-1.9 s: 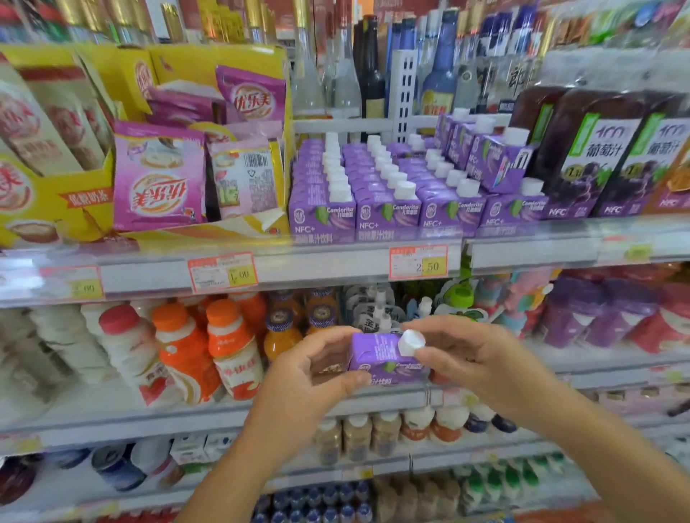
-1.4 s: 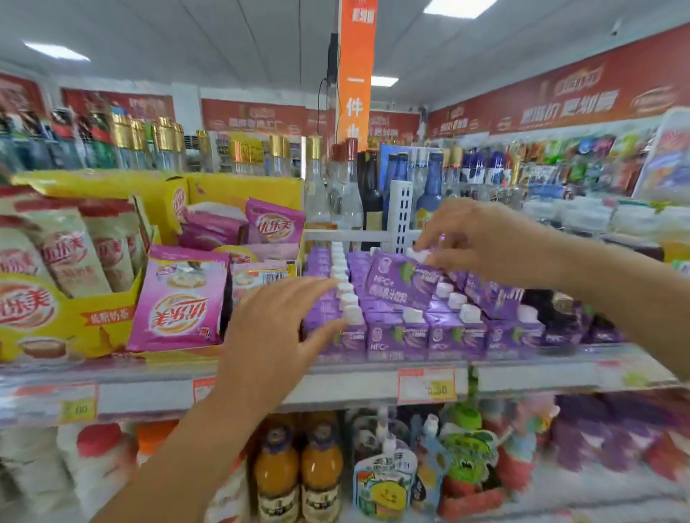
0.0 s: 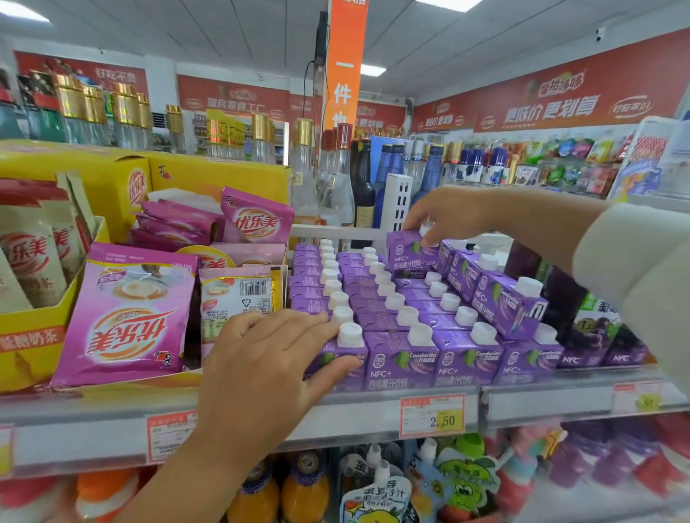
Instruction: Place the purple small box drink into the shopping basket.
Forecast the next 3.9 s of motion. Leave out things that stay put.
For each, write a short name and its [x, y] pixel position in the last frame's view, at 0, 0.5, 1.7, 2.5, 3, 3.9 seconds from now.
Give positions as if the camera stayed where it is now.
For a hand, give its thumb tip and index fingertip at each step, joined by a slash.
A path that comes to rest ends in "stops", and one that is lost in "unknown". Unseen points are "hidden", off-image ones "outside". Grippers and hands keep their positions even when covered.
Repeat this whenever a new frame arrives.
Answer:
purple juice carton with white cap: [413, 250] [407, 275] hidden hidden hidden hidden
purple juice carton with white cap: [400, 268] [400, 268] [388, 420] outside outside outside
left hand: [355, 358]/[333, 327] [354, 356]/[330, 326] [377, 458]/[358, 384] outside/[336, 522] outside outside
right hand: [421, 244]/[407, 235] [412, 254]/[398, 254] [404, 372]/[391, 384] outside outside outside/[403, 516]

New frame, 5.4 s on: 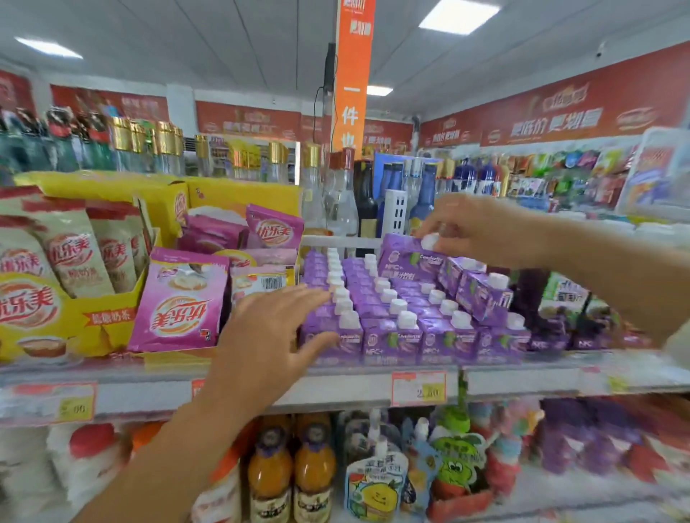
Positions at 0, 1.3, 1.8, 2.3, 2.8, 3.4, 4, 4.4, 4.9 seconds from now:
purple juice carton with white cap: [410, 260] [393, 269] [391, 268] [391, 268] hidden hidden hidden hidden hidden
purple juice carton with white cap: [394, 265] [394, 265] [392, 263] [393, 228] [384, 347] [375, 453] [383, 475] [397, 476] [397, 476]
left hand: [338, 329]/[326, 294] [333, 335]/[320, 318] [333, 335]/[321, 319] [334, 336]/[322, 320] [365, 355]/[348, 303] [340, 466]/[343, 425] [370, 465]/[373, 434] [364, 476]/[366, 441] [375, 497]/[377, 456]
right hand: [427, 242]/[414, 239] [407, 261]/[400, 257] [405, 258]/[395, 257] [397, 208]/[404, 212] [395, 303]/[386, 317] [402, 458]/[399, 412] [383, 499]/[376, 444] [424, 486]/[409, 438] [406, 491]/[416, 442]

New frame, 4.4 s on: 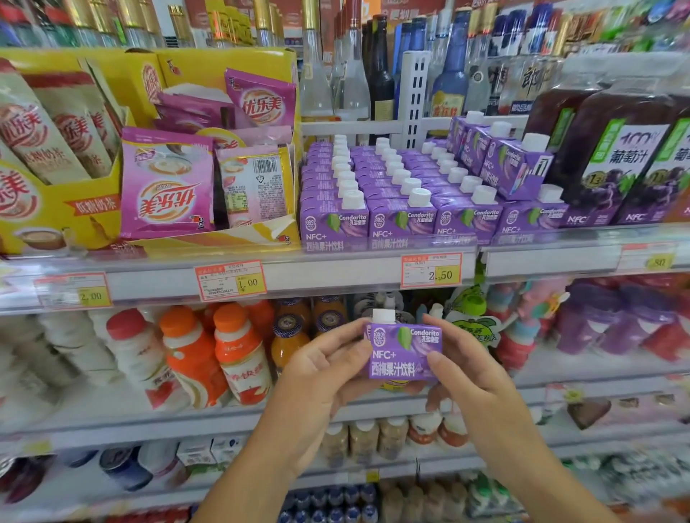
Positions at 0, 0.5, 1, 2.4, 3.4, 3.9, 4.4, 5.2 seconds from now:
purple juice carton with white cap: [403, 349] [403, 349] [419, 374] [403, 100] [407, 145] [407, 145] hidden hidden
purple juice carton with white cap: [516, 167] [516, 167] [516, 167] [516, 167] [516, 167] [517, 166] [497, 199] [380, 402]
left hand: [369, 348]/[374, 321] [381, 366]/[385, 333] [397, 380]/[398, 334] [333, 217]/[321, 201] [332, 217]/[316, 205] [333, 217]/[318, 201] [388, 277]/[384, 224] [351, 409]/[359, 378]
right hand: [431, 356]/[418, 317] [412, 360]/[425, 319] [420, 398]/[408, 332] [417, 83]/[411, 80] [422, 94]/[403, 100] [508, 143]/[506, 133] [517, 201]/[519, 169] [374, 441]/[392, 367]

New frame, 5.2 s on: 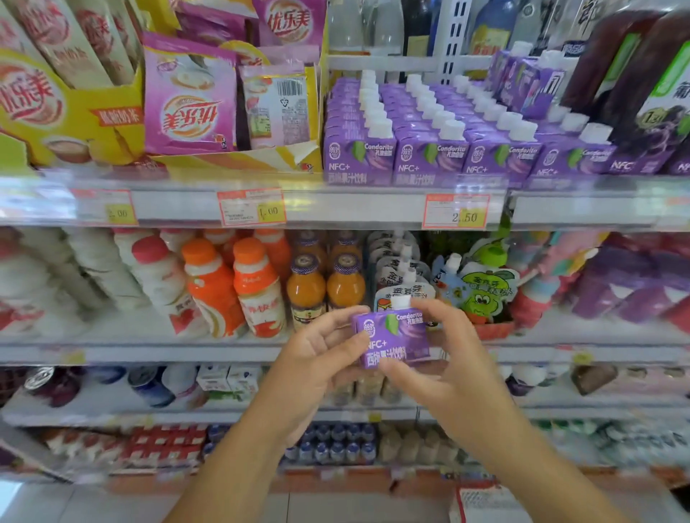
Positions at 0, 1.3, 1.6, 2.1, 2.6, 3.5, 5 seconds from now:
purple juice carton with white cap: [391, 335] [393, 332] [397, 335] [382, 327] [373, 114] [353, 97] [353, 97]
purple juice carton with white cap: [535, 86] [535, 86] [535, 86] [535, 86] [535, 86] [520, 92] [385, 301]
left hand: [364, 336]/[372, 312] [358, 336]/[372, 319] [385, 354]/[375, 309] [382, 357]/[371, 295] [343, 157]/[321, 109] [331, 143]/[312, 111] [357, 298]/[363, 274]
right hand: [384, 363]/[406, 301] [368, 371]/[394, 297] [382, 375]/[397, 297] [386, 356]/[378, 301] [377, 136]/[372, 95] [483, 81]/[493, 32] [416, 299]/[410, 272]

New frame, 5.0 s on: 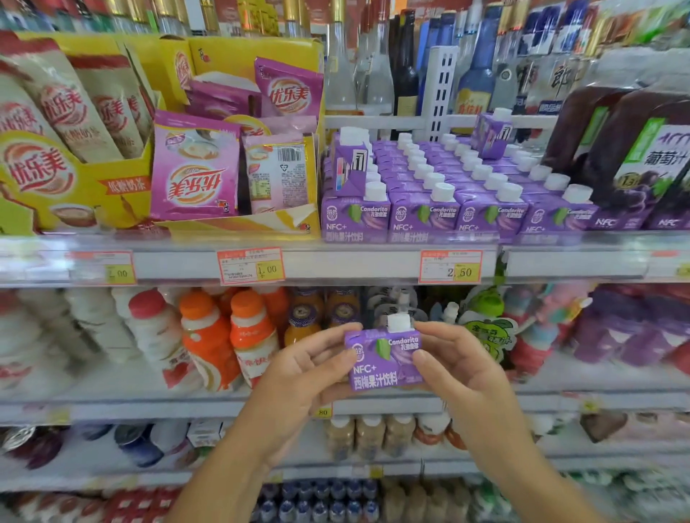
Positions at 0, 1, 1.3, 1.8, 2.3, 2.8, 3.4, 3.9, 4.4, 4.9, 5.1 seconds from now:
purple juice carton with white cap: [384, 357] [396, 360] [394, 363] [405, 370] [404, 358] [445, 164] [353, 118] [343, 132] stops
purple juice carton with white cap: [494, 135] [494, 135] [494, 135] [494, 135] [494, 135] [494, 135] [494, 135] [494, 135] [492, 131] [462, 128] [418, 254]
left hand: [356, 358]/[361, 330] [368, 374]/[369, 338] [370, 383]/[370, 342] [391, 368]/[389, 322] [397, 380]/[387, 326] [370, 193]/[355, 148] [347, 182]/[337, 136] [346, 184]/[339, 141] [347, 187]/[333, 144] [357, 180]/[340, 123] [391, 255]/[371, 200]
right hand: [415, 360]/[409, 330] [416, 376]/[405, 337] [413, 372]/[424, 321] [411, 387]/[405, 328] [429, 383]/[420, 341] [488, 142]/[459, 141] [358, 98]/[360, 101] [369, 109]/[357, 107] [477, 134]/[503, 90] [474, 124]/[477, 76] [437, 245]/[440, 208]

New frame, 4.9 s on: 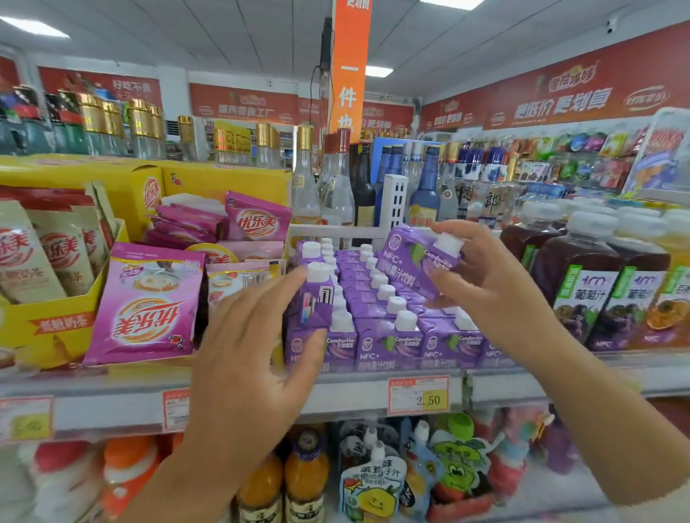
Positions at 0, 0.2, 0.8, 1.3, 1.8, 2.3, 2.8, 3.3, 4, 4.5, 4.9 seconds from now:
purple juice carton with white cap: [418, 262] [387, 395] outside outside outside outside outside outside [380, 248] [313, 234] [311, 243]
left hand: [324, 330]/[307, 271] [361, 420]/[339, 348] outside/[295, 509] outside/[319, 490] outside/[319, 517] outside outside outside/[332, 490] [328, 313]/[311, 258] [325, 314]/[317, 257] [322, 315]/[315, 257]
right hand: [430, 269]/[429, 231] [408, 406]/[408, 359] outside/[363, 513] outside outside/[355, 511] outside/[355, 495] outside outside/[353, 514] [385, 241]/[378, 230] [312, 225]/[310, 218] [324, 231]/[315, 222]

